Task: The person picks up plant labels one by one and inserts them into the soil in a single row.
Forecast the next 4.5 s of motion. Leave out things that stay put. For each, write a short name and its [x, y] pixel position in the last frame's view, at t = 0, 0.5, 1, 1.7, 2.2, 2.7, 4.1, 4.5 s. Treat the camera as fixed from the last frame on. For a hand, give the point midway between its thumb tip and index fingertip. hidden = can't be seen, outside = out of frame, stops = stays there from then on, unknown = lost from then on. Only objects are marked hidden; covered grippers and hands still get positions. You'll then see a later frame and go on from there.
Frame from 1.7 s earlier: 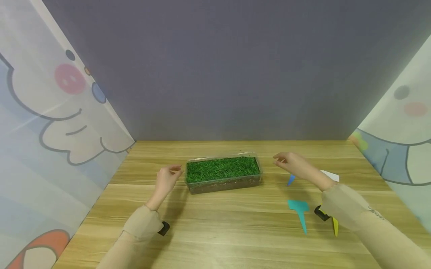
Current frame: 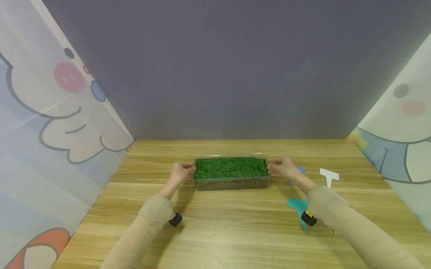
right hand: [272, 165] [278, 169] [277, 170] [277, 170] [286, 166] [294, 166] [295, 171] [297, 173]

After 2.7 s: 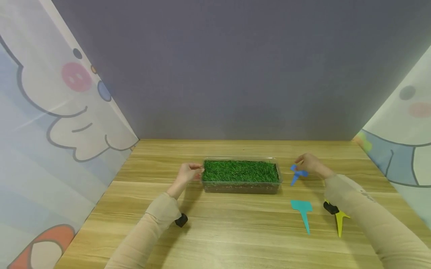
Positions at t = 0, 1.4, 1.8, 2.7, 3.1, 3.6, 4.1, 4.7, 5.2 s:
blue plant label: [298, 173] [298, 172] [298, 172] [294, 169] [295, 161] [292, 149] [283, 142] [261, 144] [243, 150]
right hand: [299, 168] [301, 174] [302, 175] [303, 166] [305, 157] [302, 143] [294, 135] [269, 139] [248, 145]

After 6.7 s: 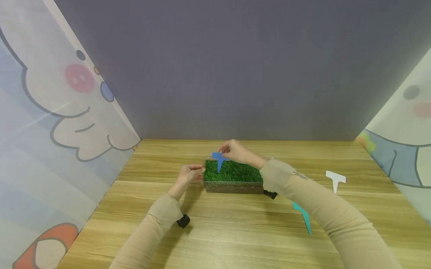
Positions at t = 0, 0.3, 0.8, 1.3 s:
right hand: [218, 155] [216, 159] [213, 161] [213, 165]

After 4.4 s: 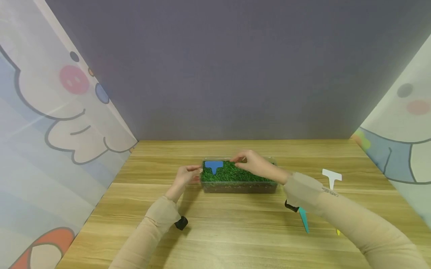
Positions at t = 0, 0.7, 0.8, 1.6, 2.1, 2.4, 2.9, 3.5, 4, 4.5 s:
right hand: [233, 165] [258, 168] [261, 169] [284, 176] [293, 182] [294, 188] [297, 197] [298, 207] [298, 212] [298, 211]

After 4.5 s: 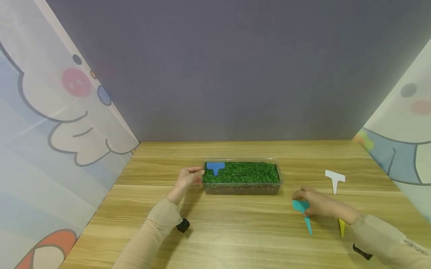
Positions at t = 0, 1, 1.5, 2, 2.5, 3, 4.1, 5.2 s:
teal plant label: [304, 210] [304, 210] [304, 209] [306, 212] [311, 212] [303, 202] [283, 187] [255, 170]
right hand: [301, 213] [303, 213] [303, 213] [301, 213] [304, 208] [300, 197] [282, 182] [254, 166]

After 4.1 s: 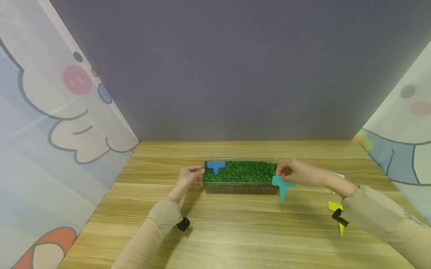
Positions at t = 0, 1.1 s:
teal plant label: [284, 186] [256, 169]
right hand: [282, 182] [255, 165]

